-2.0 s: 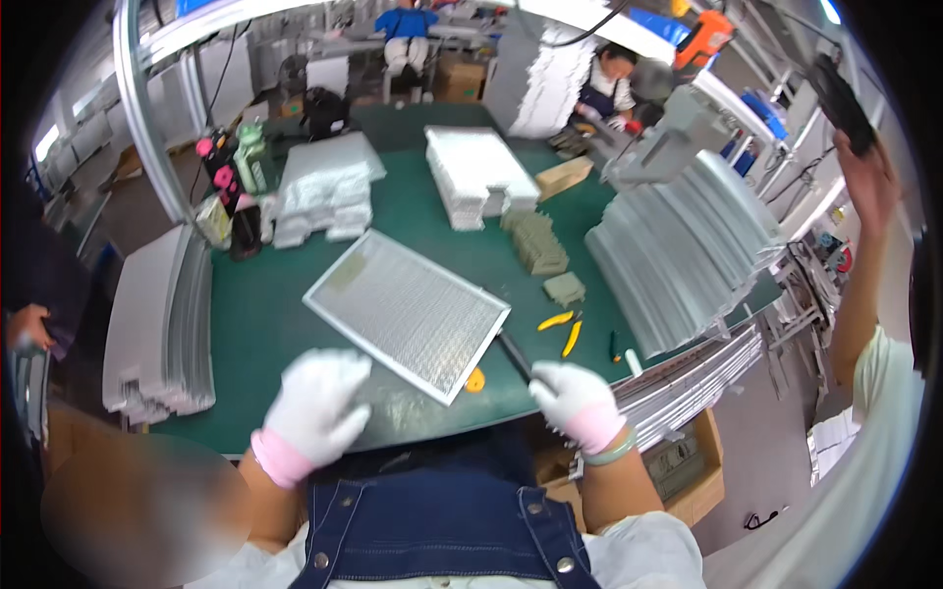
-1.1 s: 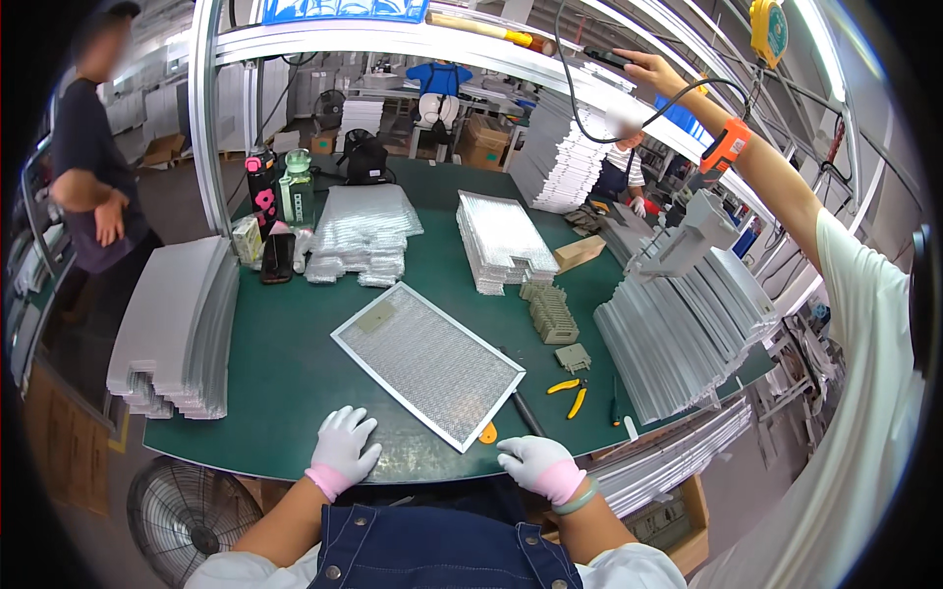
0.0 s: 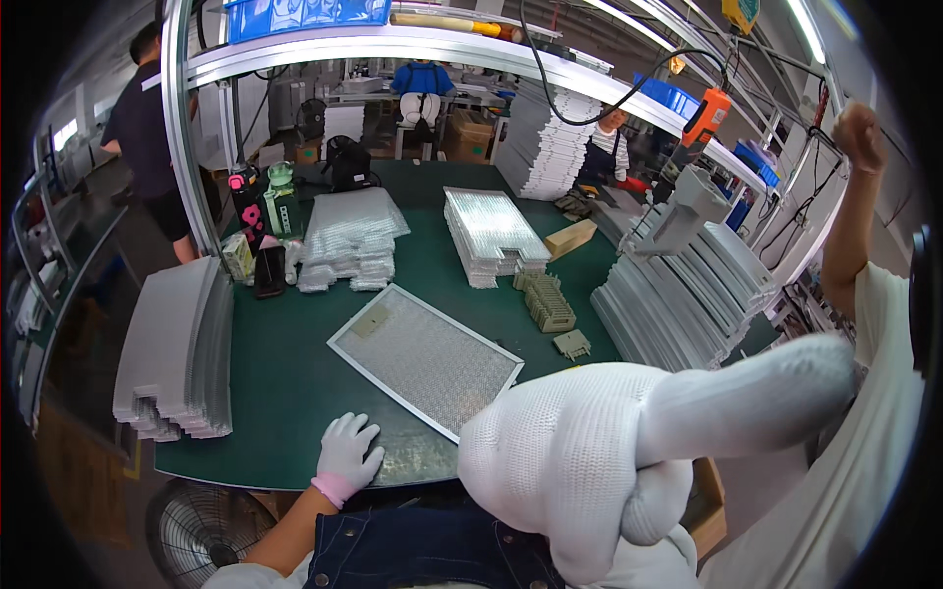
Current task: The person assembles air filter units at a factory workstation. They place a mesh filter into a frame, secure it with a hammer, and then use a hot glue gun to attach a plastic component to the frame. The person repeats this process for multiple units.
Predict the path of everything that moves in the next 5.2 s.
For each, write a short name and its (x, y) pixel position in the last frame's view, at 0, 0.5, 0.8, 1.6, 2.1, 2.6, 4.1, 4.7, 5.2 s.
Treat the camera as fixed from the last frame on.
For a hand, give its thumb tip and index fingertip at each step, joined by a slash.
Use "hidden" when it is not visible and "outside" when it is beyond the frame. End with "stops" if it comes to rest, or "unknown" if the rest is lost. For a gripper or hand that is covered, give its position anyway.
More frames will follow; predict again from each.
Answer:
aluminum-framed mesh filter: (426, 359) (426, 359) (426, 359) (410, 366) (370, 346) (363, 350) (360, 351) (358, 349) (366, 344)
left hand: (380, 451)/(374, 430) (376, 449)/(369, 429) (404, 442)/(400, 418) (437, 450)/(429, 451) (491, 424)/(472, 360) (470, 418)/(446, 404) (457, 427)/(437, 413) stops
right hand: (612, 527)/(571, 519) (600, 470)/(588, 414) (540, 382)/(533, 344) (491, 406)/(495, 402) (444, 408)/(446, 393) (464, 443)/(464, 408) (515, 388)/(522, 378) stops

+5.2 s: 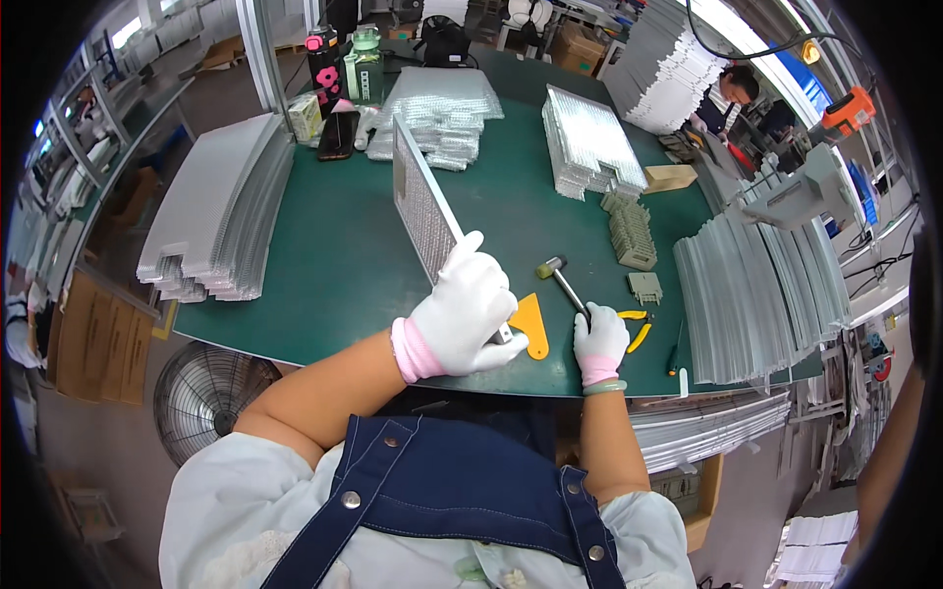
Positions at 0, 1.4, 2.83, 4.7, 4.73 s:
aluminum-framed mesh filter: (432, 224) (425, 223) (427, 227) (460, 235) (459, 235)
black-handled mallet: (579, 306) (589, 322) stops
yellow plastic scraper: (529, 322) (522, 321) (561, 321) stops
orange power driver with gray feeder: (807, 169) (807, 169) (807, 169) (757, 209) (755, 219)
left hand: (513, 343)/(499, 321) (507, 346)/(495, 321) (496, 350)/(485, 324) (562, 333)/(543, 314) (563, 334)/(544, 314)
right hand: (579, 318)/(590, 308) (542, 330)/(547, 320) (512, 347)/(519, 344) (855, 150)/(833, 149) (848, 157)/(823, 156)

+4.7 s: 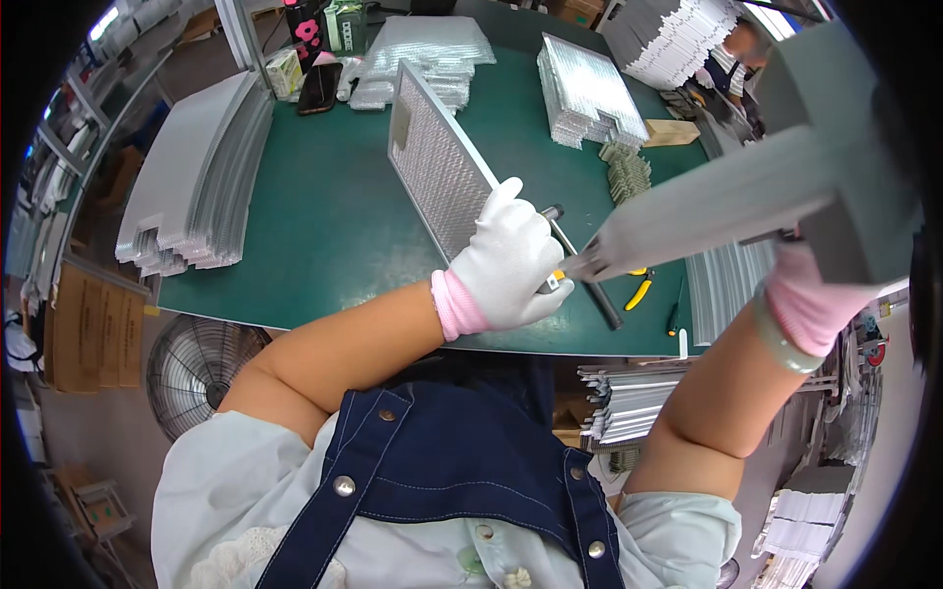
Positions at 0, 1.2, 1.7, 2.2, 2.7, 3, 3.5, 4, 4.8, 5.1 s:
aluminum-framed mesh filter: (448, 180) (447, 178) (457, 175) (458, 165) (386, 244) (396, 254) (446, 250) (570, 409) (566, 384) (584, 368)
orange power driver with gray feeder: (788, 174) (670, 105) (683, 117) (714, 140) (740, 219) (717, 255) (720, 279) (728, 283) (685, 247) (735, 253)
left hand: (563, 288)/(542, 265) (571, 280)/(577, 248) (572, 280)/(580, 254) (564, 284)/(554, 263) (488, 325)/(486, 301) (365, 184)/(342, 175) (385, 159)/(385, 131) (514, 409)/(499, 396) (532, 384)/(525, 372) (546, 369)/(542, 356)
right hand: (880, 131)/(856, 122) (721, 79)/(709, 75) (719, 84)/(711, 58) (749, 118)/(750, 111) (787, 183)/(783, 163) (754, 229)/(761, 204) (757, 249)/(769, 238) (772, 252)/(774, 251) (747, 212)/(743, 209) (813, 225)/(797, 214)

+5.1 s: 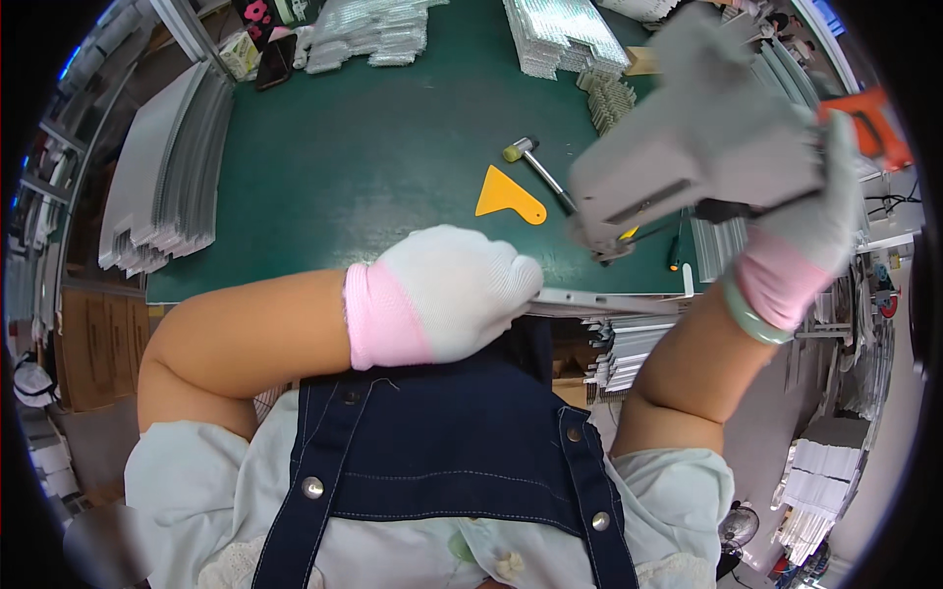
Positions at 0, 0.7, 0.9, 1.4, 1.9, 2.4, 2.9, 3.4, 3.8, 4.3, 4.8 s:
aluminum-framed mesh filter: (557, 305) (560, 281) (563, 280) (556, 280) (554, 283) (549, 285) (538, 281) (335, 123) (391, 218) (364, 192) (597, 248)
orange power driver with gray feeder: (722, 147) (791, 127) (790, 125) (733, 69) (717, 66) (729, 93) (724, 44) (801, 53) stops
left hand: (512, 309)/(504, 295) (530, 265)/(519, 255) (547, 264)/(521, 255) (547, 258)/(530, 238) (554, 260)/(539, 240) (552, 263)/(539, 243) (494, 271)/(487, 245) (272, 282)/(253, 248) (343, 326)/(353, 275) (286, 246)/(304, 242) (427, 323)/(433, 300)

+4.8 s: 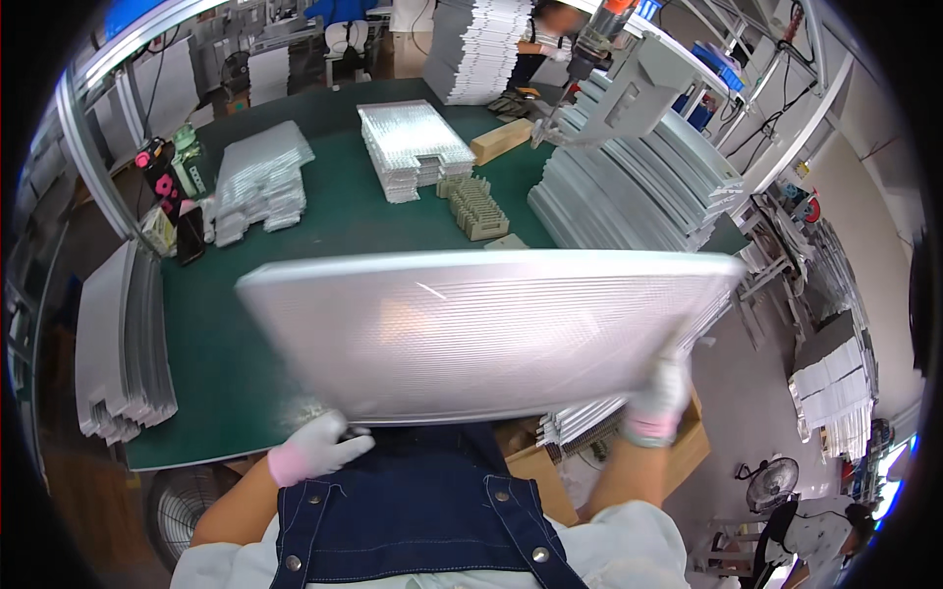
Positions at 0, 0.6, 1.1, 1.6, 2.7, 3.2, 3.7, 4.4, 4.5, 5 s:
aluminum-framed mesh filter: (486, 333) (675, 113) (662, 149) hidden hidden hidden hidden hidden hidden hidden
fine notched silver mesh sheet: (100, 331) (100, 331) (100, 331) (106, 337) (373, 326) (339, 353) (336, 355) (344, 348) stops
left hand: (366, 443)/(367, 424) (361, 422)/(364, 393) (280, 421)/(274, 391) (93, 418)/(73, 411) (307, 472)/(291, 464) (266, 472)/(260, 478) (306, 399)/(299, 382) (226, 178)/(222, 187) (217, 167)/(212, 170) (202, 169)/(210, 166)
right hand: (659, 353)/(651, 345) (737, 156)/(737, 152) (721, 145)/(719, 139) (436, 363)/(429, 339) (380, 349)/(373, 343) (356, 370)/(352, 355) (350, 339)/(360, 304) (286, 140)/(292, 128) (287, 132)/(293, 114) (297, 137)/(304, 134)

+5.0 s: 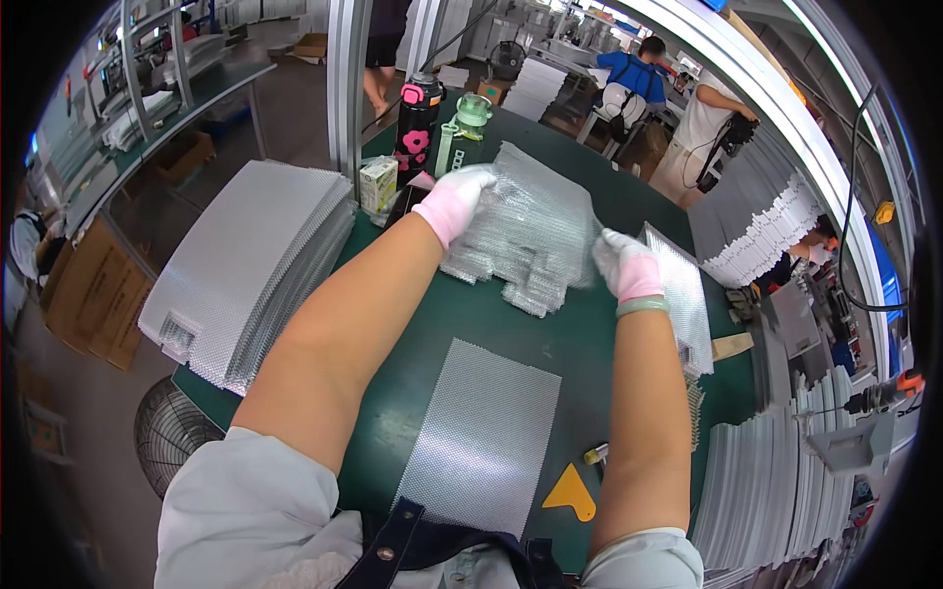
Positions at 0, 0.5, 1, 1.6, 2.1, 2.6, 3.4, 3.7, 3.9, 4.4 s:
coarse see-through mesh sheet: (535, 211) (540, 213) (541, 213) (545, 215) (633, 151) (505, 455) (479, 455) stops
left hand: (492, 175)/(496, 172) (485, 183)/(506, 207) (469, 192)/(498, 206) (540, 255)/(526, 222) (515, 210)/(515, 194) (453, 450)/(439, 415) (438, 449)/(420, 413) (438, 447)/(419, 411) (440, 449)/(422, 409) (437, 443)/(449, 410)
right hand: (605, 230)/(606, 226) (613, 232)/(612, 223) (626, 230)/(625, 221) (619, 215)/(615, 218) (739, 301)/(730, 275) (560, 525)/(565, 519) (513, 524)/(532, 524) (512, 523)/(531, 523) (513, 524)/(531, 524) (510, 526)/(519, 497)

